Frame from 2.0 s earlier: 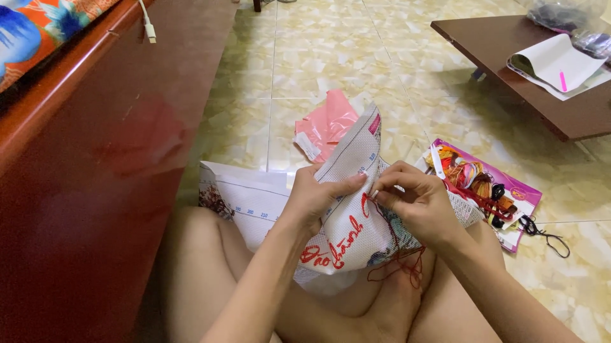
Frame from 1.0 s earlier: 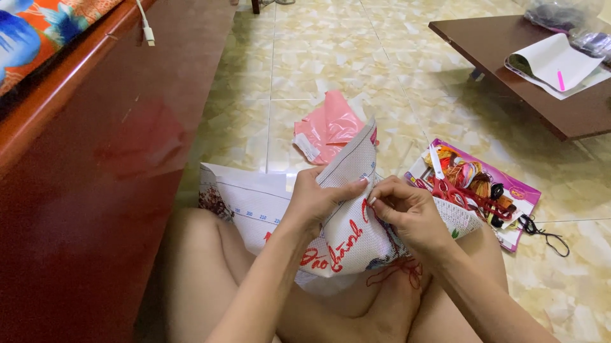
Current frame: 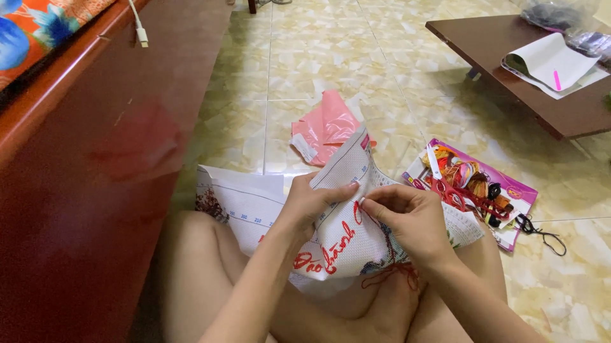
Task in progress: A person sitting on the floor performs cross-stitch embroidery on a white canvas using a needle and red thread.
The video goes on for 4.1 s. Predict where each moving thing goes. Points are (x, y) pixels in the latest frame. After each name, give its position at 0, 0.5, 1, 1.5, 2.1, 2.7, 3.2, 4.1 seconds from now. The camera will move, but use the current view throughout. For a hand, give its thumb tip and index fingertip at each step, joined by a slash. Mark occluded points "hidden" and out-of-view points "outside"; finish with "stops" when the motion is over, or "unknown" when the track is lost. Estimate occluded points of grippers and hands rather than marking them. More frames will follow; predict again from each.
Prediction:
white cross-stitch canvas: (336, 223) (336, 221) (335, 222) (334, 229) (325, 203) (319, 196) (323, 202) (333, 215)
needle with red thread: (363, 204) (367, 201) (356, 202) (336, 209) (369, 198) (369, 219) (357, 211) (353, 209)
left hand: (357, 187)/(342, 183) (342, 176)/(336, 180) (339, 177)/(334, 181) (343, 181)/(337, 186) (279, 168)/(267, 167) (277, 161)/(272, 163) (299, 166)/(277, 162) (327, 168)/(329, 169)
right hand: (359, 208)/(366, 199) (355, 202)/(356, 194) (355, 199)/(358, 204) (336, 196)/(337, 203) (419, 172)/(413, 171) (393, 203)/(399, 194) (356, 212)/(356, 210) (351, 211)/(353, 200)

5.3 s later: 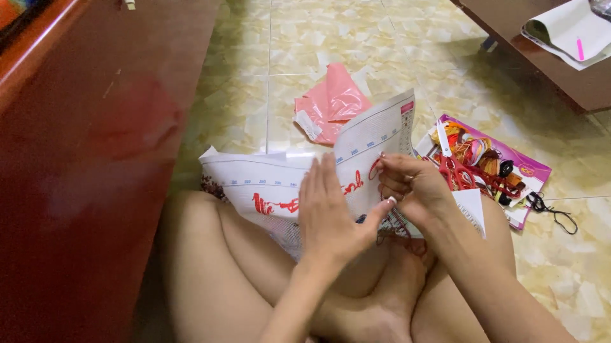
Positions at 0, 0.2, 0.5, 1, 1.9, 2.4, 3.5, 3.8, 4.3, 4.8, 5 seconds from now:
white cross-stitch canvas: (355, 186) (355, 199) (339, 184) (334, 212) (341, 227) (343, 230) (355, 231) stops
needle with red thread: (380, 168) (370, 180) (384, 183) (430, 193) (359, 198) (384, 199) (411, 195) (411, 193) (371, 201) (377, 196) (376, 196)
left hand: (388, 201)/(333, 154) (357, 185)/(346, 176) (315, 171)/(320, 190) (310, 189)/(305, 207) (327, 195)/(328, 213) (357, 263)/(346, 253) (355, 200)/(350, 200) (350, 202)/(346, 201) (360, 203)/(355, 202) (354, 199)/(355, 200) (354, 198)/(355, 199)
right hand: (384, 159)/(378, 162) (370, 160)/(365, 165) (390, 153)/(389, 155) (439, 132)/(441, 139) (360, 210)/(359, 207) (381, 199)/(388, 194) (415, 190)/(419, 187) (419, 192)/(422, 188) (376, 203)/(370, 203) (385, 195)/(380, 198) (383, 195)/(378, 199)

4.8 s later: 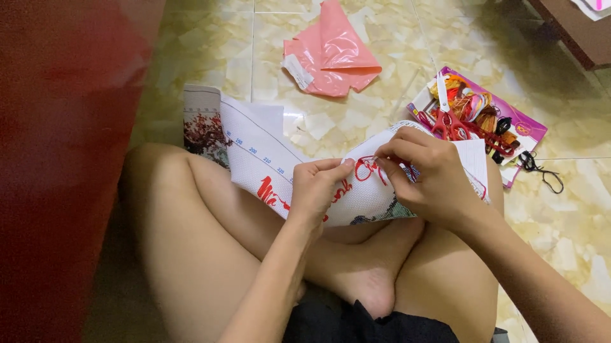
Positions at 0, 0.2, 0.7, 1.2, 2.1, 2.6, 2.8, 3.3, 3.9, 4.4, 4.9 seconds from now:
needle with red thread: (374, 159) (372, 159) (370, 162) (370, 163) (380, 172) (380, 172) (380, 173) (379, 174) (379, 173) (372, 167) (369, 166)
left hand: (348, 162)/(348, 164) (348, 162)/(348, 164) (350, 161)/(351, 163) (352, 165)/(354, 166) (362, 172)/(367, 173) (363, 172)/(371, 175) (364, 173)/(371, 177) (366, 174)/(374, 178) (365, 173)/(375, 176) (358, 172)/(365, 171) (360, 169)/(363, 169)
right hand: (383, 158)/(377, 161) (381, 158)/(375, 162) (380, 160)/(373, 163) (378, 159)/(373, 165) (377, 169)/(372, 163) (376, 170)/(370, 165) (376, 171)/(371, 165) (376, 171)/(372, 167) (375, 170)/(372, 170) (379, 170)/(374, 162) (367, 184)/(366, 151)

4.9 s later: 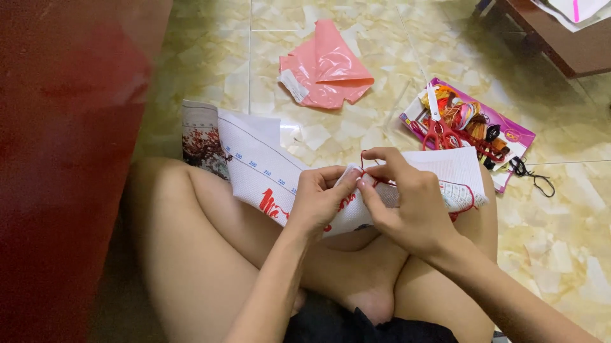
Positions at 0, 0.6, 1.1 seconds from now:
needle with red thread: (363, 170) (375, 164) (363, 170)
right hand: (362, 186)/(360, 156) (378, 178)/(421, 188) (351, 166)/(355, 167)

